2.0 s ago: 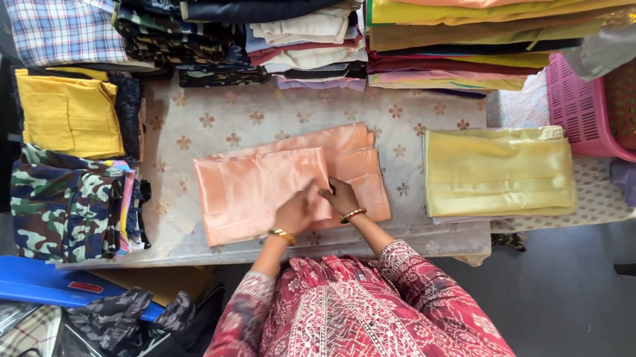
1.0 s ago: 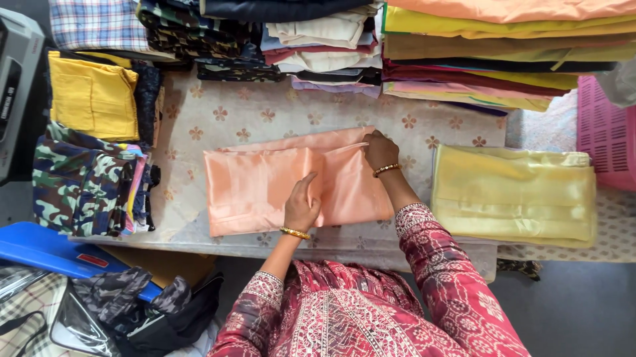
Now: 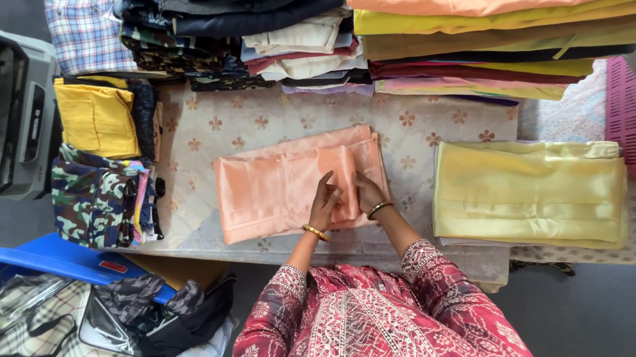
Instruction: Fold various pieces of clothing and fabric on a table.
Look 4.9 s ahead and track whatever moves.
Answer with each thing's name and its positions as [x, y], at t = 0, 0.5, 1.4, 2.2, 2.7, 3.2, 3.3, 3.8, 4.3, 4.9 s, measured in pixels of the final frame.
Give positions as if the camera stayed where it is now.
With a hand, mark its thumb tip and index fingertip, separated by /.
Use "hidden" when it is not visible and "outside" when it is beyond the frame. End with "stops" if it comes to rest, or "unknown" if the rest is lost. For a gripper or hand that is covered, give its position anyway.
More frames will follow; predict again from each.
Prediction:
peach satin garment: [300, 183] [300, 184] [316, 193] [333, 196] [333, 202] [317, 190] [322, 191] [331, 191] [330, 189] [315, 184]
left hand: [340, 192]/[333, 172] [333, 185]/[328, 168] [375, 169]/[377, 151] [368, 170]/[364, 156] [367, 165]/[375, 149] [370, 174]/[376, 144] [380, 206]/[387, 171] [360, 202]/[376, 187] [360, 207]/[377, 191] [267, 193]/[252, 173]
right hand: [351, 175]/[345, 169] [351, 178]/[355, 183] [377, 220]/[381, 194] [392, 221]/[388, 203] [382, 207]/[393, 192] [389, 217]/[396, 192] [391, 217]/[394, 192] [369, 212]/[393, 186] [384, 196]/[395, 179] [391, 208]/[384, 185]

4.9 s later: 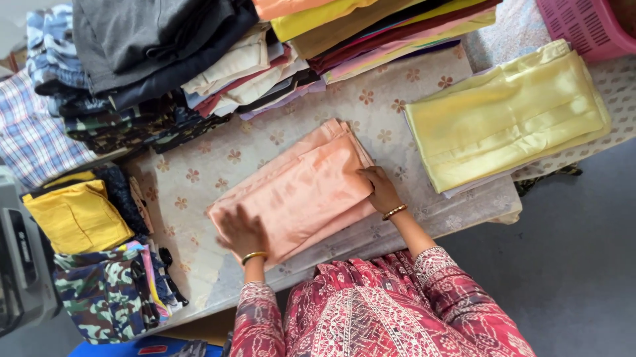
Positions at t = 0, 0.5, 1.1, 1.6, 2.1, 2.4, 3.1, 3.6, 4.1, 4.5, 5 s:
peach satin garment: [296, 192] [288, 196] [293, 196] [284, 199] [286, 196] [285, 204] [506, 115] [508, 117] [495, 113] stops
mint green satin garment: hidden hidden hidden hidden hidden outside outside outside outside outside [433, 108]
left hand: [257, 217]/[236, 204] [219, 229]/[201, 229] [274, 208]/[260, 190] [226, 220]/[206, 209] [232, 227]/[207, 222] [239, 239]/[232, 231] [426, 150]/[413, 130] [430, 159]/[411, 146] [386, 169]/[370, 158] [338, 197]/[330, 188] [265, 215]/[312, 195]
right hand: [376, 188]/[359, 169] [350, 180]/[356, 156] [326, 178]/[323, 156] [331, 173]/[328, 154] [336, 169]/[357, 140] [339, 174]/[345, 156] [610, 89]/[629, 68] [616, 89]/outside outside outside [283, 271]/[275, 274]

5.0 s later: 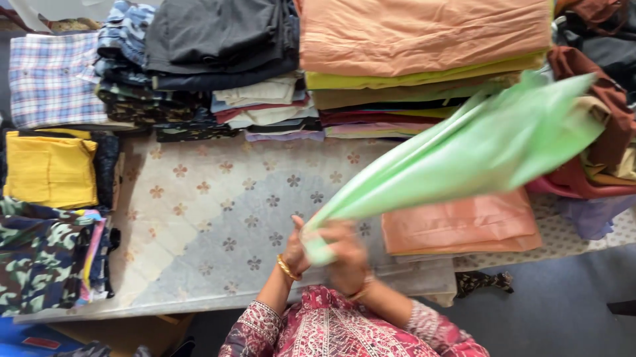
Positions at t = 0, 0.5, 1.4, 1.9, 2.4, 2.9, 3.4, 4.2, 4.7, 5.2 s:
mint green satin garment: [467, 154] [278, 240] [282, 233] [296, 206] [322, 218] [309, 223] [307, 221] [306, 216] [278, 238] [274, 196]
left hand: [294, 215]/[333, 213] [184, 228]/[175, 220] [264, 250]/[275, 250] [279, 205]/[295, 191] [254, 215]/[265, 195] [249, 232]/[261, 211] [256, 221]/[259, 219] [261, 220]/[255, 205] [184, 238]/[185, 235] [163, 176]/[166, 170]
right hand: [319, 250]/[316, 248] [311, 246]/[307, 228] [373, 226]/[371, 218] [306, 228]/[309, 214] [294, 272]/[288, 254] [264, 285]/[247, 271] [272, 237]/[266, 223] [266, 233]/[260, 211] [286, 215]/[281, 206] [383, 128]/[382, 129]

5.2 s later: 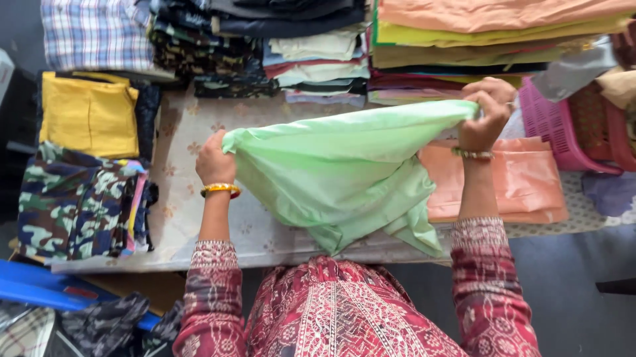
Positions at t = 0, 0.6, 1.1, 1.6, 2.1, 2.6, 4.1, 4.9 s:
mint green satin garment: [343, 169] [370, 200] [371, 117] [373, 187] [401, 193] [399, 193] [404, 191] [391, 203]
left hand: [225, 143]/[227, 136] [328, 214]/[326, 201] [241, 58]/[229, 61] [210, 204]/[216, 201] [332, 216]/[326, 192] [344, 218]/[336, 200] [287, 192]/[293, 190] [269, 184]/[274, 178]
right hand: [466, 102]/[463, 103] [386, 209]/[396, 198] [482, 114]/[495, 104] [421, 237]/[426, 226] [330, 230]/[327, 190] [345, 219]/[342, 202] [456, 217]/[461, 219] [432, 286]/[436, 285]

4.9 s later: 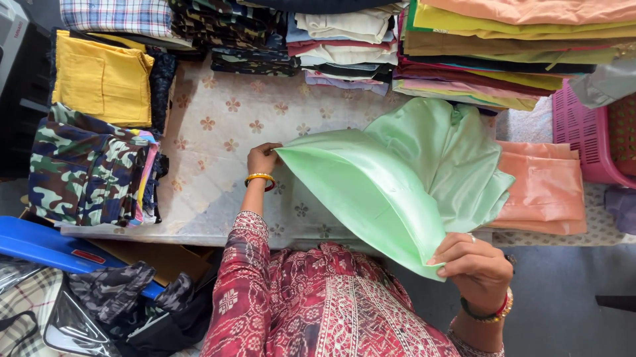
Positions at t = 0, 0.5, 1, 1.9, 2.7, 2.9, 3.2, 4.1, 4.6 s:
mint green satin garment: [402, 183] [406, 181] [384, 179] [374, 165] [377, 178] [377, 180] [387, 173] [342, 185] [300, 201]
left hand: [276, 151]/[281, 145] [281, 147]/[283, 139] [234, 133]/[230, 130] [232, 164]/[208, 152] [273, 194]/[264, 178] [273, 197]/[263, 183] [276, 202]/[271, 195] [101, 250]/[98, 242] [92, 263]/[89, 256]
right hand: [438, 271]/[443, 270] [430, 287]/[433, 285] [362, 268]/[358, 267] [312, 205]/[303, 204] [280, 196]/[272, 193] [281, 197]/[275, 192] [278, 205]/[269, 190] [494, 185]/[492, 187] [410, 135]/[409, 127]

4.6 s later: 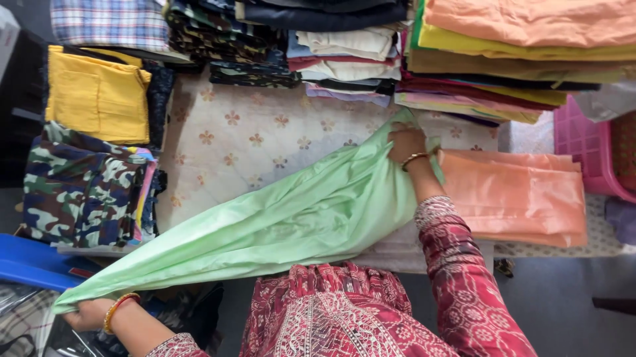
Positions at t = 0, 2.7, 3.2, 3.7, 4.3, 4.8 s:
mint green satin garment: [283, 220] [329, 177] [303, 177] [317, 184] [321, 184] [310, 185]
right hand: [394, 149]/[393, 140] [560, 216]/[562, 215] [494, 188]/[506, 177] [496, 187]/[496, 178] [514, 213]/[520, 211] [470, 173]/[474, 169]

